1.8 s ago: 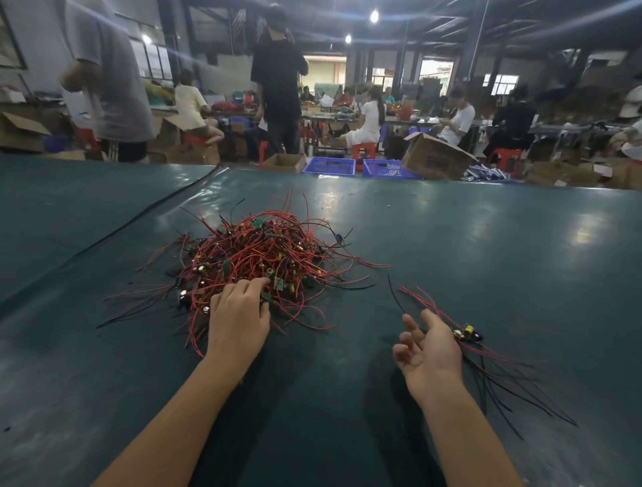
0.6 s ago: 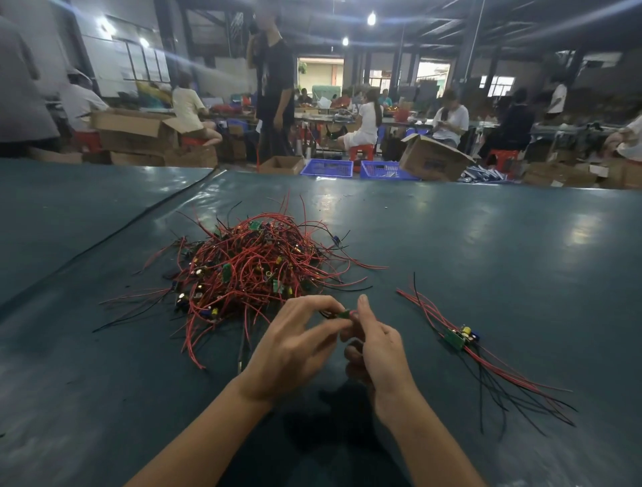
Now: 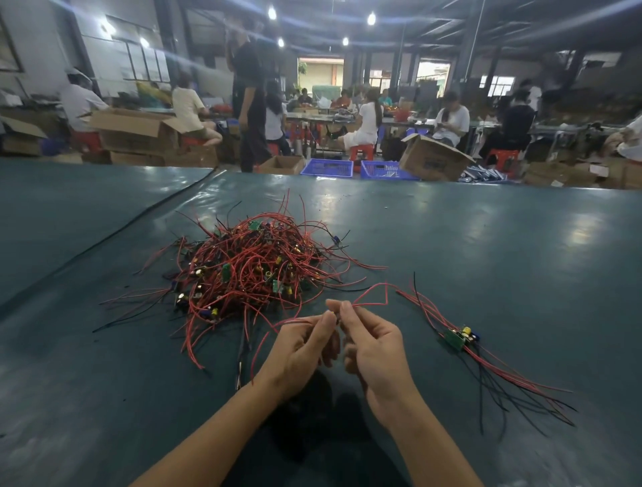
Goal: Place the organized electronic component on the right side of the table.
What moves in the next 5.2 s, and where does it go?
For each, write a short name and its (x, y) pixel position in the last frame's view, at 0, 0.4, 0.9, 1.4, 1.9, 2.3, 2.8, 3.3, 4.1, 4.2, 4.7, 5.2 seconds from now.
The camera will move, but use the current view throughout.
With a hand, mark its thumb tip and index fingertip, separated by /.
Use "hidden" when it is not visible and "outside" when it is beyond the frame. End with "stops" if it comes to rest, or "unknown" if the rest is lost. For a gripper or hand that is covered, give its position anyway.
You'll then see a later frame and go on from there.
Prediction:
small circuit board with red and black wires: (336, 316) (338, 317) (330, 323) (333, 324) (330, 316) (329, 322) (319, 306) (336, 326) (334, 316) (337, 315) (346, 328) (336, 325)
left hand: (334, 310)/(342, 349) (344, 309)/(340, 347) (344, 315)/(335, 354) (347, 316)/(340, 352) (345, 308)/(336, 345) (326, 297)/(332, 339) (316, 297)/(327, 306) (348, 312)/(343, 316) (336, 303)/(353, 322) (337, 306)/(352, 319) (353, 317)/(346, 352) (341, 306)/(341, 348)
right hand: (337, 304)/(320, 306) (340, 305)/(330, 307) (399, 298)/(388, 302) (348, 306)/(337, 313) (413, 298)/(401, 302) (394, 290)/(379, 297) (408, 283)/(368, 294) (339, 298)/(325, 334) (335, 307)/(324, 312) (340, 307)/(327, 311) (382, 303)/(378, 302) (388, 288)/(363, 301)

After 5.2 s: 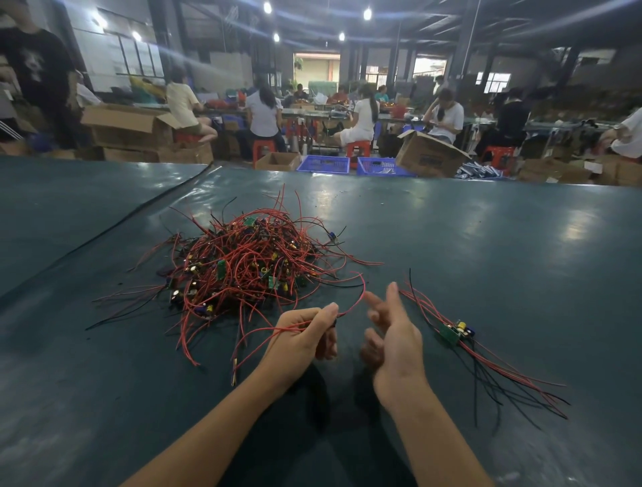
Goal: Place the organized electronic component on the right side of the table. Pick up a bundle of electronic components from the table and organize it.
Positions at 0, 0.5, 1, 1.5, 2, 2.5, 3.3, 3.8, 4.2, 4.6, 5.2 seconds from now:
small circuit board with red and black wires: (332, 320) (341, 330) (335, 321) (325, 322) (391, 295) (428, 307) (415, 311) (405, 315) stops
small circuit board with red and black wires: hidden hidden hidden hidden hidden hidden (285, 269) (334, 305) (342, 298) (325, 311) (337, 319)
left hand: (337, 302)/(337, 343) (348, 319)/(340, 353) (340, 308)/(332, 343) (329, 304)/(347, 327) (323, 292)/(338, 328) (298, 299)/(296, 284) (280, 275)/(278, 257) (322, 323)/(331, 276) (323, 306)/(316, 310) (316, 299)/(326, 305) (311, 295)/(318, 302)
right hand: (384, 284)/(359, 296) (377, 296)/(364, 302) (415, 282)/(397, 285) (330, 297)/(306, 330) (408, 289)/(385, 316) (430, 309)/(418, 313) (390, 298)/(377, 297) (327, 311)/(327, 300) (331, 311)/(339, 295) (329, 306)/(339, 295) (347, 305)/(343, 314)

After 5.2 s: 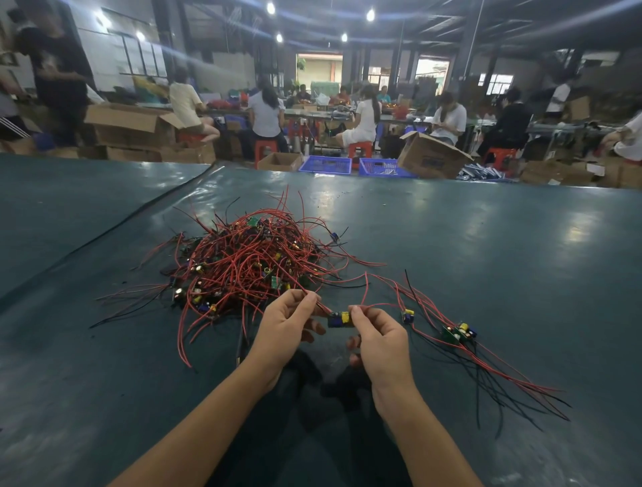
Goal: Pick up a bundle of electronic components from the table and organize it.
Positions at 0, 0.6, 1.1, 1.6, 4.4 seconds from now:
small circuit board with red and black wires: (340, 319) (339, 316) (344, 318) (338, 317) (331, 302)
left hand: (314, 295)/(321, 303) (342, 310)/(340, 316) (348, 319)/(345, 328) (343, 310)/(341, 324) (323, 295)/(339, 321)
right hand: (350, 306)/(346, 315) (342, 307)/(340, 312) (349, 302)/(338, 312) (397, 288)/(389, 303) (351, 295)/(338, 324)

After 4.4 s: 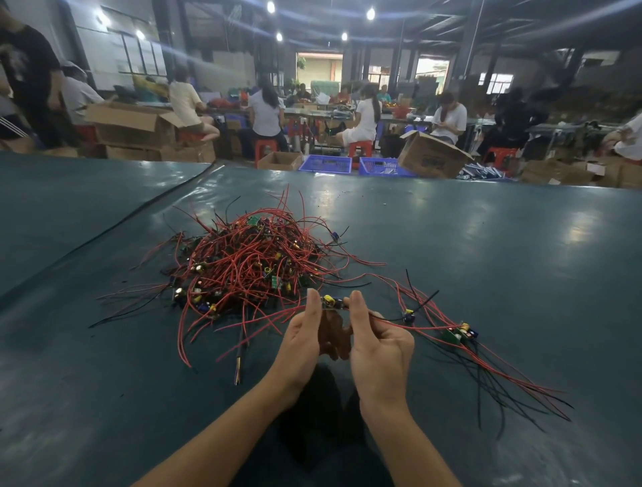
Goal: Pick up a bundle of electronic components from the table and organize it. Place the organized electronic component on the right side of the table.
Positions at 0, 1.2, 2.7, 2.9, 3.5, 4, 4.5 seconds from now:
small circuit board with red and black wires: (332, 302) (339, 311) (420, 276) (419, 271) (398, 328) (421, 309) (463, 308)
left hand: (323, 295)/(340, 321) (337, 299)/(335, 339) (349, 335)/(347, 322) (344, 332)/(342, 327) (331, 328)/(331, 326) (286, 307)/(280, 272) (275, 240)/(262, 210)
right hand: (352, 295)/(339, 324) (341, 295)/(327, 323) (407, 266)/(403, 274) (406, 264)/(412, 274) (375, 311)/(383, 304) (392, 321)/(407, 311) (384, 321)/(398, 305)

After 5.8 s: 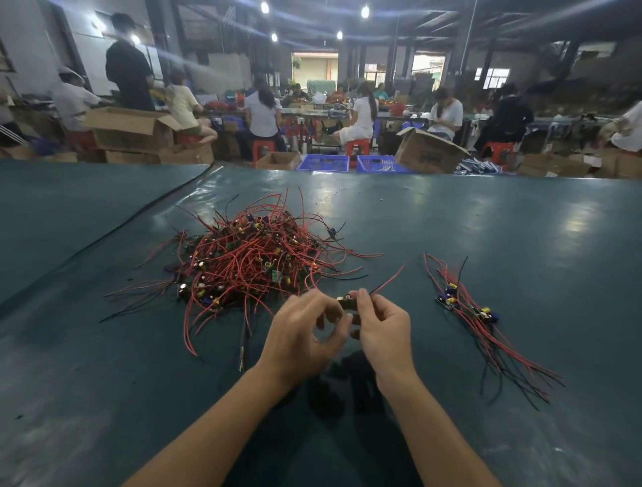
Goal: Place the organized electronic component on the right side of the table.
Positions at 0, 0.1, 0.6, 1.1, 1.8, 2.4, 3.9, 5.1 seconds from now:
small circuit board with red and black wires: (347, 300) (346, 303) (334, 301) (327, 300) (339, 316) (330, 311) (342, 300) (337, 303)
left hand: (347, 314)/(337, 320) (339, 301)/(333, 336) (305, 288)/(322, 297) (321, 285)/(334, 310) (345, 314)/(349, 314) (342, 313)/(346, 309) (334, 311)/(338, 300) (336, 289)/(342, 313)
right hand: (358, 289)/(343, 297) (355, 288)/(341, 297) (349, 295)/(337, 310) (337, 296)/(326, 293) (384, 289)/(374, 290) (343, 294)/(330, 306) (351, 289)/(336, 297) (336, 291)/(324, 304)

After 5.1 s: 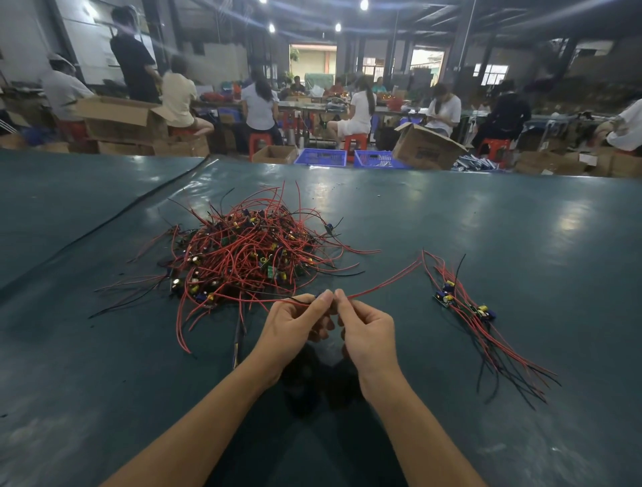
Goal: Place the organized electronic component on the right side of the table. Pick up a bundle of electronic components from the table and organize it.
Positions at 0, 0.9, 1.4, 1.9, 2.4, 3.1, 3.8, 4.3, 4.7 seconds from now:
small circuit board with red and black wires: (333, 301) (336, 302) (437, 301) (438, 309) (439, 317) stops
small circuit board with red and black wires: hidden hidden hidden hidden hidden hidden (306, 290) (333, 269) (315, 285)
left hand: (332, 287)/(338, 310) (344, 315)/(353, 297) (326, 313)/(327, 292) (258, 289)/(237, 261) (259, 290)/(258, 284) (300, 312)/(295, 276) (345, 329)/(339, 336) (297, 273)/(316, 308) (307, 272)/(319, 281)
right hand: (333, 288)/(320, 302) (338, 290)/(332, 305) (426, 291)/(429, 287) (385, 304)/(398, 296) (388, 304)/(401, 291) (370, 303)/(379, 288) (342, 291)/(333, 292) (362, 291)/(354, 279) (350, 312)/(334, 314)

